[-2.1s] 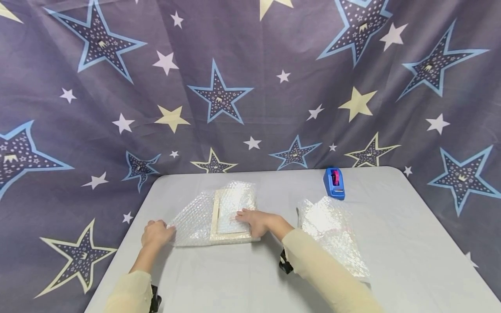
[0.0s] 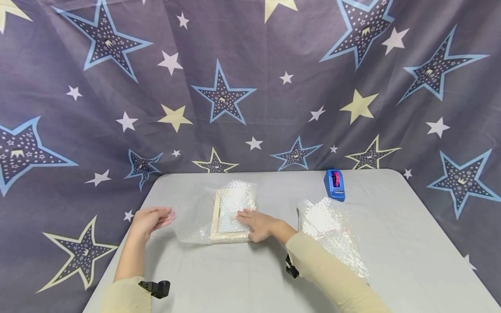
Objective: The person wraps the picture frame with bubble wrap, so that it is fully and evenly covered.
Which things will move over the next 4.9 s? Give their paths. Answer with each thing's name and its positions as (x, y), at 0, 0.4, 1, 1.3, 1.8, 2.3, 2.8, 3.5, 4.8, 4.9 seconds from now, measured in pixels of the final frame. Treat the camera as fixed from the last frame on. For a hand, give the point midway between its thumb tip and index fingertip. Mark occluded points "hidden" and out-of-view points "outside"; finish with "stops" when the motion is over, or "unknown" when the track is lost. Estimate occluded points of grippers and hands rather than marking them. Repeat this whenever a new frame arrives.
clear bubble wrap sheet: (221, 214) (227, 213) (233, 213) stops
left hand: (167, 209) (193, 199) (222, 202) (226, 207) (225, 209) (227, 210) (238, 219) (221, 220) (233, 226) (233, 226)
right hand: (239, 225) (238, 225) (238, 225) (238, 226) (239, 225) (239, 225) (248, 218) (246, 225) stops

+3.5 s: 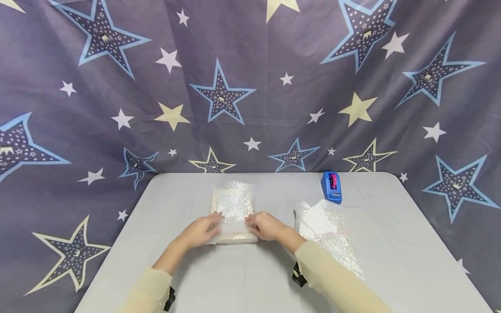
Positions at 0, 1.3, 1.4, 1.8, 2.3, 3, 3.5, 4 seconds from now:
left hand: (218, 221) (230, 227) (230, 227) (230, 228) (230, 227) (227, 230) stops
right hand: (243, 226) (242, 226) (242, 226) (243, 226) (262, 219) (321, 185) (334, 187) (332, 189)

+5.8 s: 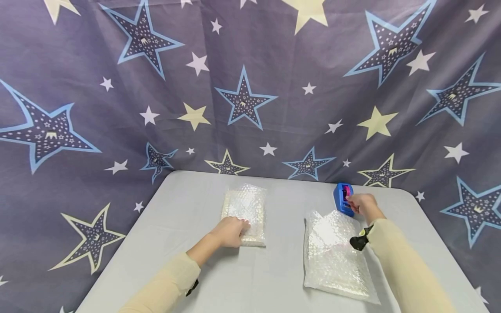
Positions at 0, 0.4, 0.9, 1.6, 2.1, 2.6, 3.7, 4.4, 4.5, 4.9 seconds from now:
right hand: (341, 199) (344, 199) (346, 196) (353, 197) (346, 201) (346, 204) (347, 204) (348, 207) stops

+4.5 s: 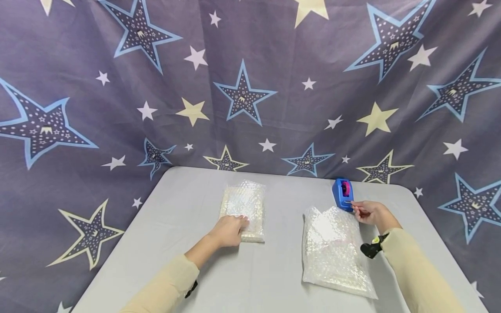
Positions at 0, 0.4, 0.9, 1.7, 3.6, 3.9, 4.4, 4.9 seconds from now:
piece of clear tape: (350, 203) (349, 204) (350, 207) (350, 209) (355, 213) (355, 205) (313, 194) (271, 195)
right hand: (346, 204) (344, 206) (345, 209) (343, 210) (355, 214) (350, 207) (308, 194) (267, 194)

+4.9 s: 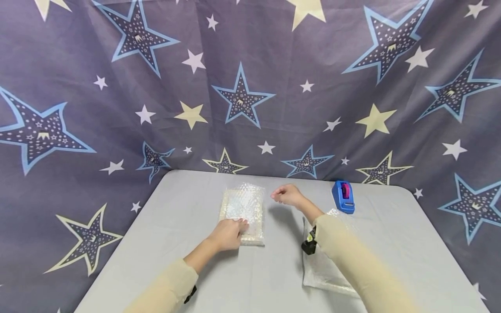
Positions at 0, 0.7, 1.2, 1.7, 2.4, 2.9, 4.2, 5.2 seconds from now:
piece of clear tape: (271, 197) (239, 209) (239, 211) (239, 213) (240, 213) hidden hidden hidden
left hand: (239, 229) (239, 229) (239, 230) (239, 231) (239, 232) (239, 229) (238, 222) (235, 217)
right hand: (267, 196) (236, 208) (235, 210) (236, 210) (238, 210) (246, 209) (246, 215) (247, 216)

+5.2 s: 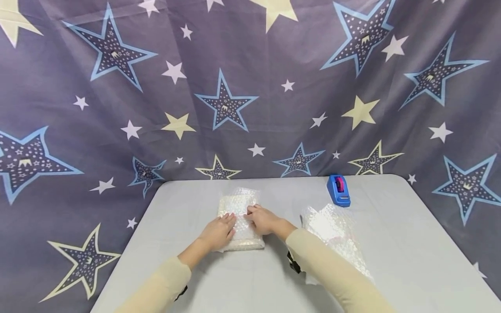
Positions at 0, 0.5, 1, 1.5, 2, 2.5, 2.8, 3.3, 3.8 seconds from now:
light wooden picture frame: (240, 223) (240, 223) (240, 223) (240, 223) (240, 223) (240, 223) (240, 223) (239, 222) (247, 214)
clear bubble wrap sheet: (240, 220) (240, 220) (240, 220) (240, 220) (240, 220) (240, 220) (240, 220) (239, 220) (247, 211)
left hand: (231, 223) (229, 221) (231, 218) (238, 222) (239, 223) (225, 213) (209, 212) (211, 218) (219, 211)
right hand: (242, 220) (242, 219) (242, 216) (244, 221) (244, 221) (251, 202) (259, 205) (256, 213) (262, 206)

